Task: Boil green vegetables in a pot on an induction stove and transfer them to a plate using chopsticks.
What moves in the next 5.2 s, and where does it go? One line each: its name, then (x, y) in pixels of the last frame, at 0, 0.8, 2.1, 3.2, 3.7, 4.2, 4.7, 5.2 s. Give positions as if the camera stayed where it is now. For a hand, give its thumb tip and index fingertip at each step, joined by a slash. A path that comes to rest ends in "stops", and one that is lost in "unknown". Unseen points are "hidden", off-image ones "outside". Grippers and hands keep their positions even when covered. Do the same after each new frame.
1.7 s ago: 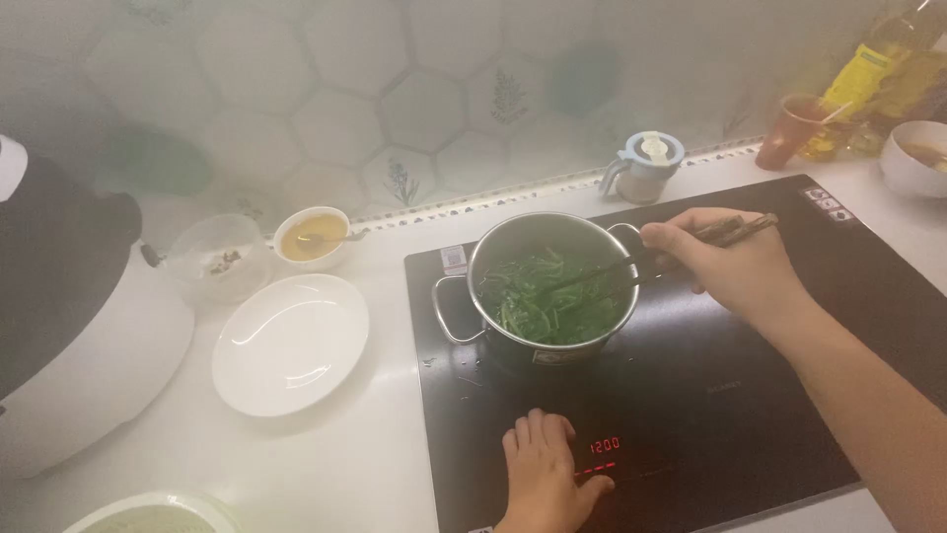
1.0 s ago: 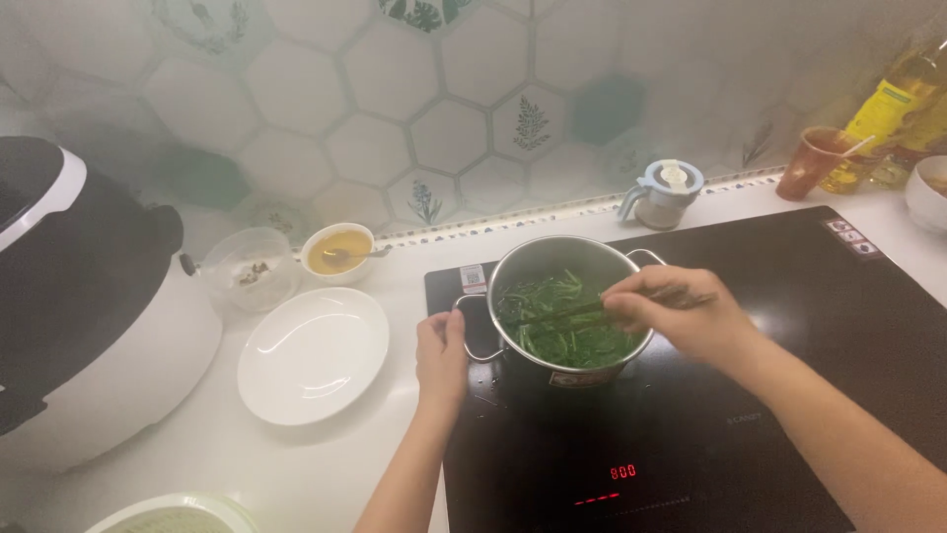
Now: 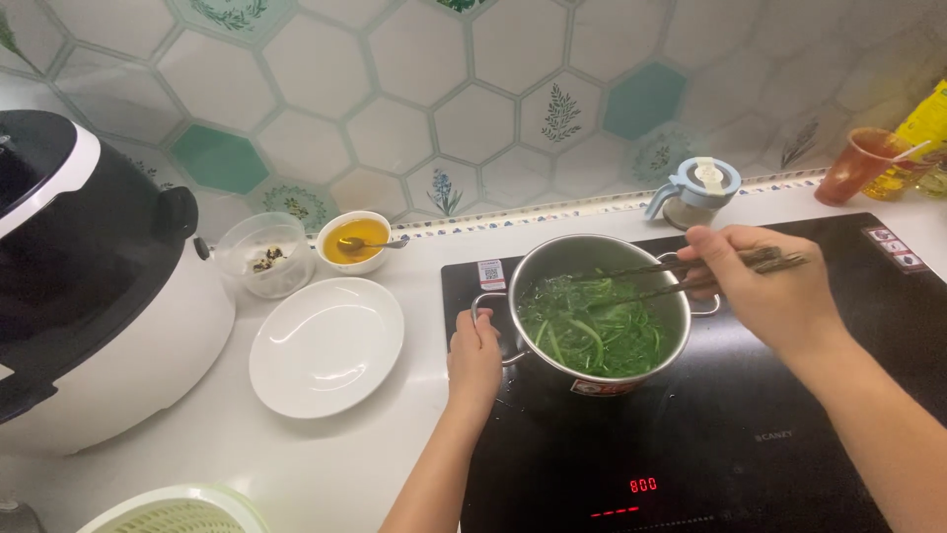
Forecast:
pair of dark chopsticks: (692, 275) (686, 295) (681, 323) (639, 335) (710, 315) (731, 291) (755, 284) (706, 308)
bunch of leafy green vegetables: (596, 326) (599, 322) (600, 326) (591, 329) (598, 331) (591, 305) (601, 319) (594, 326)
right hand: (691, 233)/(683, 256) (683, 270)/(688, 292) (673, 308)/(685, 326) (614, 307)/(623, 343) (765, 258)/(716, 300) (822, 254)/(769, 281) (823, 228)/(765, 274) (677, 269)/(682, 329)

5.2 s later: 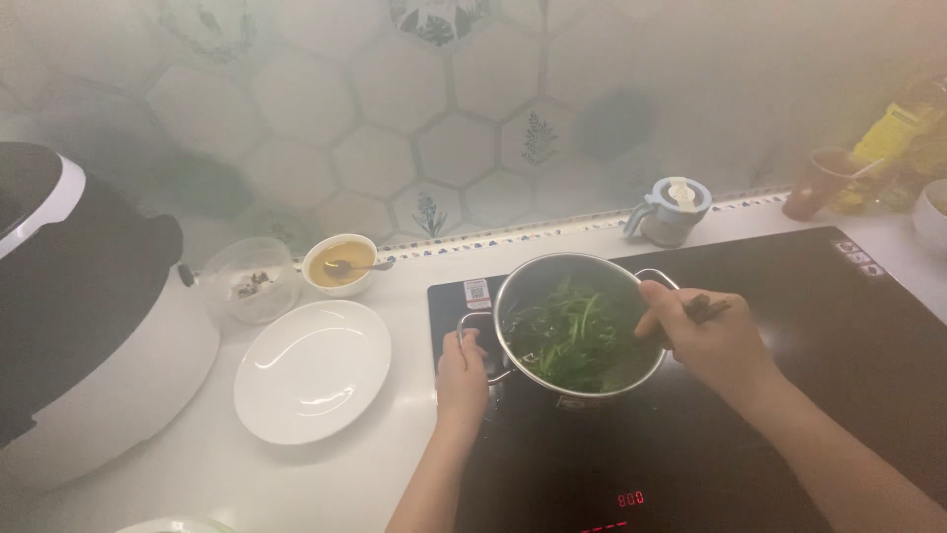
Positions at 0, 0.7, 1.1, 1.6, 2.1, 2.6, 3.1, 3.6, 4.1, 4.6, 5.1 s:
pair of dark chopsticks: (675, 317) (689, 323) (636, 312) (673, 296) (681, 279) (669, 300) (657, 330) (629, 352) (632, 318) (646, 336) (626, 309)
right hand: (646, 280)/(654, 337) (673, 265)/(673, 326) (619, 273)/(622, 314) (686, 242)/(669, 286) (693, 228)/(679, 266) (659, 283)/(660, 282) (647, 332)/(667, 337) (626, 325)/(639, 353) (628, 289)/(629, 321) (654, 296)/(649, 326) (630, 271)/(627, 305)

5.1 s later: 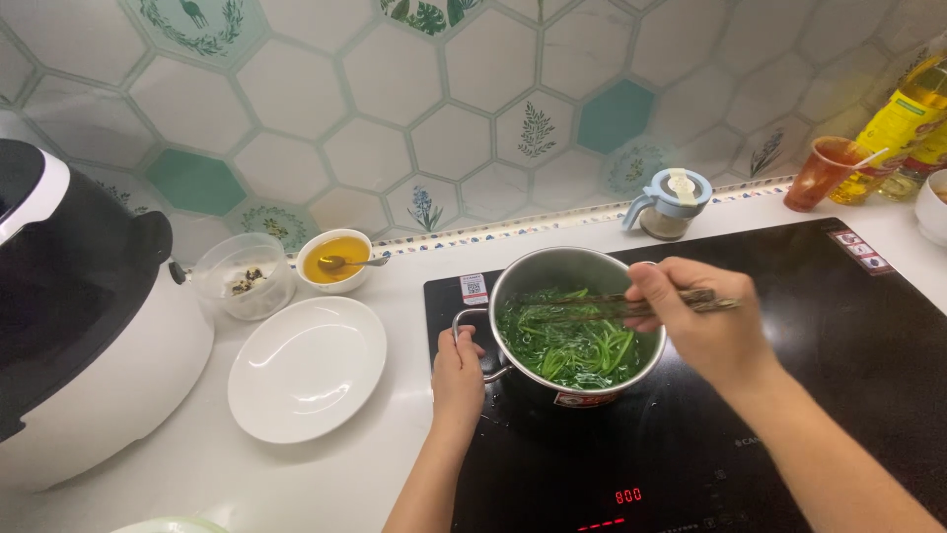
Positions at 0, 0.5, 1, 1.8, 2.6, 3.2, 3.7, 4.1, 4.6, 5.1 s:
pair of dark chopsticks: (624, 306) (645, 294) (624, 308) (668, 323) (683, 315) (663, 287) (646, 290) (668, 287) (639, 321) (643, 333)
right hand: (629, 268)/(626, 303) (651, 240)/(649, 280) (634, 263)/(627, 297) (663, 283)/(671, 325) (689, 257)/(685, 306) (673, 240)/(672, 276) (648, 242)/(648, 281) (671, 260)/(669, 278) (626, 279)/(630, 320) (636, 288)/(647, 332)

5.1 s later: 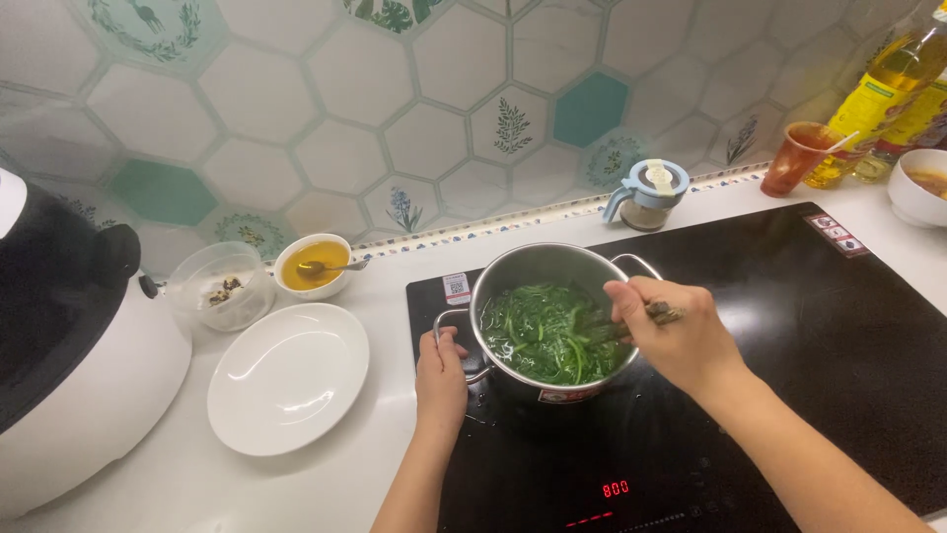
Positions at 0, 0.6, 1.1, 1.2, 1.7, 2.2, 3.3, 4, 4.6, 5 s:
pair of dark chopsticks: (618, 326) (635, 312) (601, 302) (608, 307) (607, 295) (605, 307) (628, 301) (659, 278) (648, 294) (677, 292)
right hand: (609, 281)/(624, 325) (628, 258)/(640, 306) (584, 280)/(594, 305) (591, 272)/(599, 306) (600, 290)/(607, 293) (595, 290)/(598, 306) (616, 255)/(624, 291) (653, 223)/(662, 272) (643, 244)/(650, 285) (668, 253)/(678, 288)

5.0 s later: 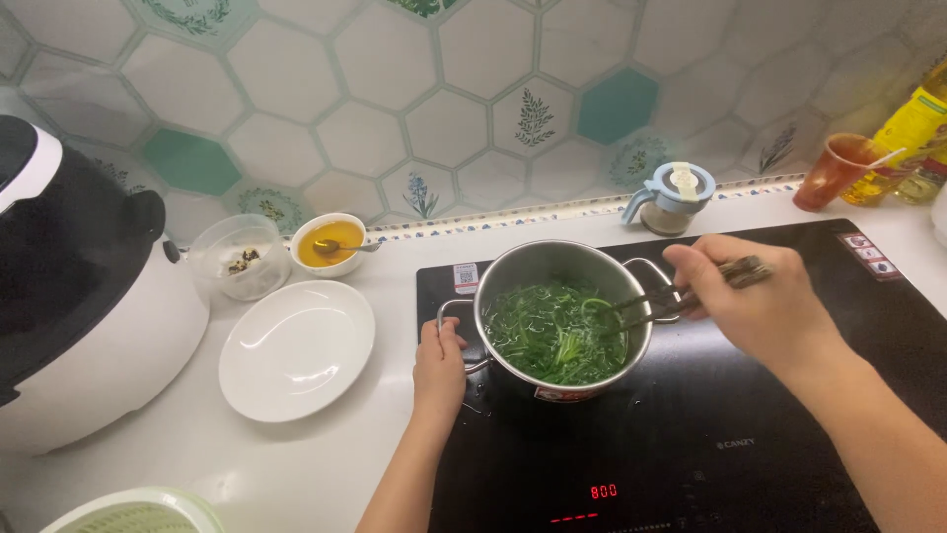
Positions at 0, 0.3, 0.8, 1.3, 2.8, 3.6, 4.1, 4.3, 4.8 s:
pair of dark chopsticks: (681, 296) (639, 325) (668, 272) (625, 313) (661, 265) (644, 283) (646, 317) (639, 323) (646, 305)
bunch of leafy green vegetables: (556, 333) (560, 335) (571, 339) (577, 341) (561, 335) stops
left hand: (445, 327)/(456, 325) (441, 332)/(455, 325) (439, 337)/(446, 325) stops
right hand: (675, 256)/(682, 292) (629, 301)/(630, 323) (665, 242)/(660, 260) (599, 287)/(605, 316) (660, 235)/(652, 248) (635, 259)/(628, 274) (653, 271)/(643, 303) (632, 303)/(637, 321) (646, 275)/(642, 300)

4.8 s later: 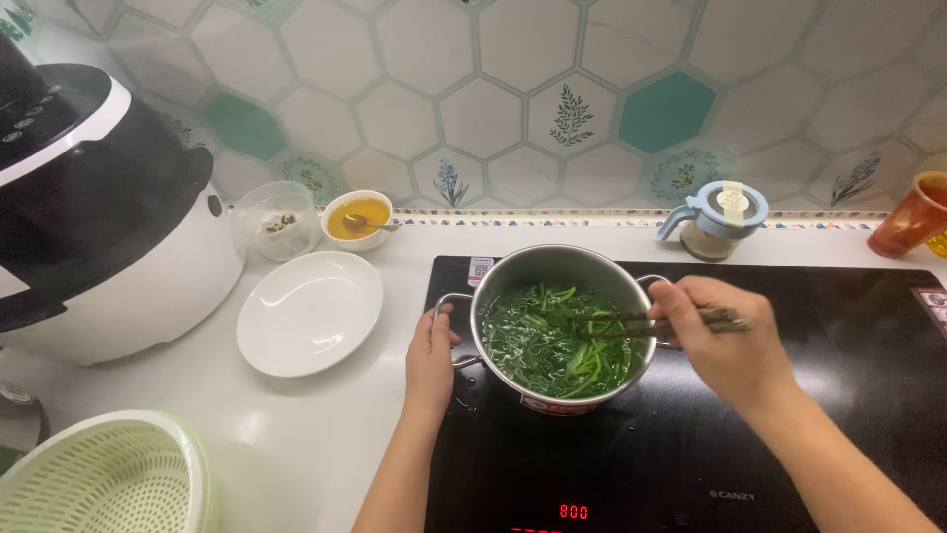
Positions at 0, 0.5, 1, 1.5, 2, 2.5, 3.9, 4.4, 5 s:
pair of dark chopsticks: (654, 324) (704, 303) (705, 307) (671, 355) (638, 361) (696, 342) (645, 312) (629, 348) (682, 322)
right hand: (658, 292)/(651, 319) (746, 231)/(716, 291) (742, 255)/(710, 294) (677, 328)/(660, 353) (653, 351)/(639, 369) (721, 305)/(691, 331) (644, 304)/(641, 307) (634, 327)/(631, 331) (681, 281)/(679, 310)

